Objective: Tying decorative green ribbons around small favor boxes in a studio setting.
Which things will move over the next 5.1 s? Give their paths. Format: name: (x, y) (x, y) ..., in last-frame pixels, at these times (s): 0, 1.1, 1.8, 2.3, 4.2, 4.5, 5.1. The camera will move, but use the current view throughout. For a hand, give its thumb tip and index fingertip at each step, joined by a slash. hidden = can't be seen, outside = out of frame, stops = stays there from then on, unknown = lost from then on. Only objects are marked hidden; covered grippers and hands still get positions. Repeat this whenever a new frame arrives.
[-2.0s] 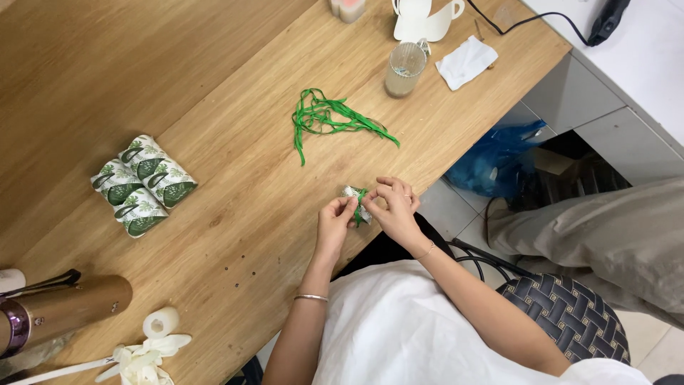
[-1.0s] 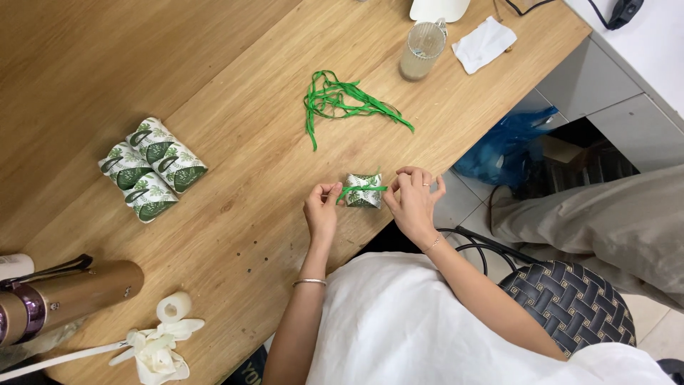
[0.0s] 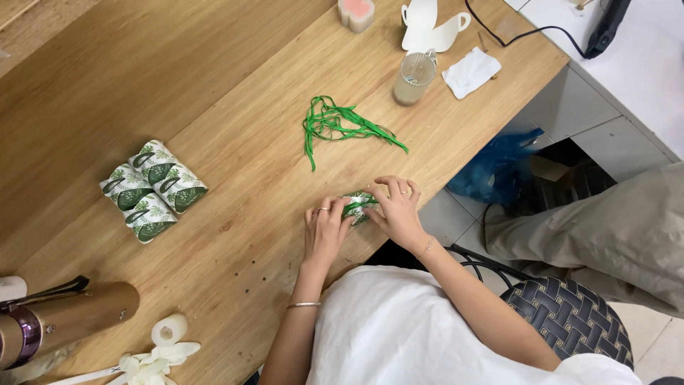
green and white leaf-print favor box: (358, 206) (362, 202) (361, 205) (355, 206) outside outside hidden
green ribbon: (358, 204) (364, 200) (365, 205) (358, 203) outside hidden hidden
green and white leaf-print favor box: (181, 189) (181, 189) (181, 189) (181, 189) (181, 189) (181, 189) (167, 213)
left hand: (355, 218)/(350, 204) (353, 207)/(346, 206) (364, 227)/(359, 227) (336, 262)/(334, 262) unknown
right hand: (366, 211)/(365, 191) (374, 204)/(378, 199) (375, 202)/(377, 195) (357, 212)/(373, 217) outside unknown

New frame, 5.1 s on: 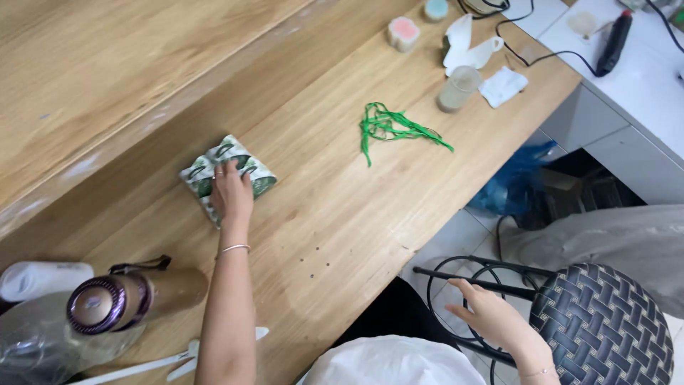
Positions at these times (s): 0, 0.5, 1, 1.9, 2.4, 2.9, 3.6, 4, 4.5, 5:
green and white leaf-print favor box: (256, 178) (388, 197) (431, 171) (415, 185) (415, 185) (422, 186) (424, 185) (435, 183) (435, 183) (459, 181)
green ribbon: hidden hidden hidden (451, 170) (454, 223) (428, 213) (410, 221) (416, 196) (436, 182) (449, 177)
left hand: (249, 175)/(237, 163) (388, 180)/(381, 183) (439, 162)/(416, 148) (389, 187)/(390, 189) (425, 267)/(412, 265) (408, 193)/(402, 181) (404, 198)/(403, 190) (390, 190)/(389, 191) (401, 169)/(405, 171) (415, 166)/(416, 160)
right hand: (446, 307)/(450, 279) (439, 150)/(433, 140) (427, 106)/(424, 100) (522, 159)/(514, 154) (527, 198)/(517, 186) (456, 185)/(456, 175) (413, 200)/(406, 197) (437, 195)/(434, 191) (463, 179)/(453, 180) (468, 170)/(451, 163)

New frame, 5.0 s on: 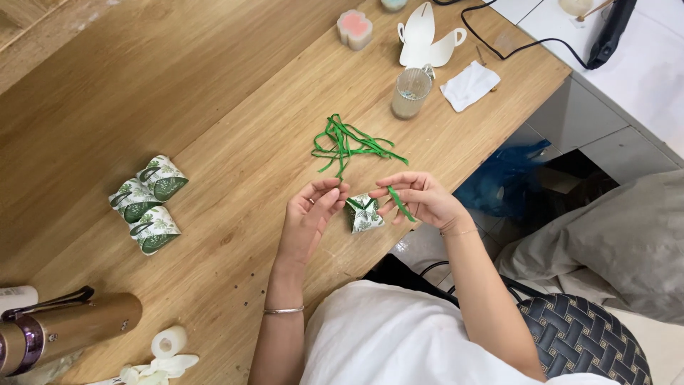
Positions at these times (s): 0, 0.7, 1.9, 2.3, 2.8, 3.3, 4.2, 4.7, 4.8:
green and white leaf-print favor box: (364, 213) (364, 219) (364, 219) (364, 219) (364, 219) (356, 214) (352, 221) stops
green ribbon: (374, 200) (374, 180) (367, 206) (361, 198) (366, 196) (354, 209) (352, 220) stops
left hand: (331, 192)/(334, 185) (359, 181)/(359, 177) (367, 192)/(366, 189) (355, 187)/(354, 191) (356, 192)/(352, 191) (274, 202)/(277, 209) (282, 222)/(261, 217) (341, 224)/(339, 214) (338, 226)/(336, 219)
right hand: (397, 191)/(380, 183) (386, 172)/(375, 177) (373, 197)/(373, 192) (383, 184)/(386, 172) (365, 206)/(363, 216) (422, 214)/(427, 219) (422, 218)/(438, 199) (360, 227)/(364, 220) (362, 225)/(366, 221)

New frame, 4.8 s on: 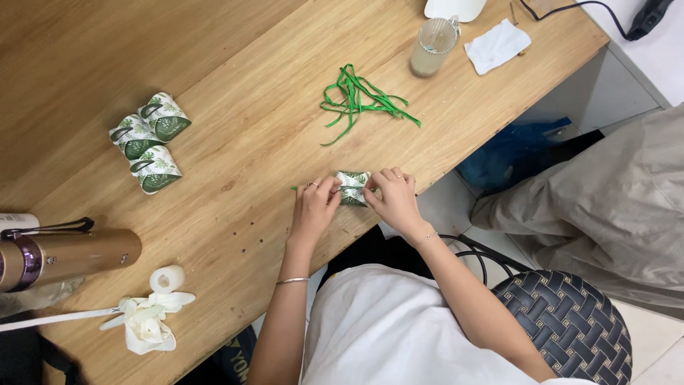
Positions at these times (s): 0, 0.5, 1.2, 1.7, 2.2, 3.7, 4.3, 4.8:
green and white leaf-print favor box: (352, 188) (363, 202) (360, 195) (358, 212) (355, 210) (356, 205) (356, 202) (351, 201)
left hand: (340, 191)/(339, 183) (342, 182)/(351, 189) (359, 193)/(356, 184) (360, 198)/(360, 185) (352, 192)/(352, 191) (349, 194)/(348, 196) (348, 192)/(353, 195) (336, 186)/(338, 188)
right hand: (364, 193)/(370, 189) (376, 179)/(370, 182) (371, 183)/(367, 176) (366, 195)/(368, 185) (360, 200)/(359, 184) (363, 195)/(363, 186) (357, 201)/(360, 197) (366, 205)/(371, 205)

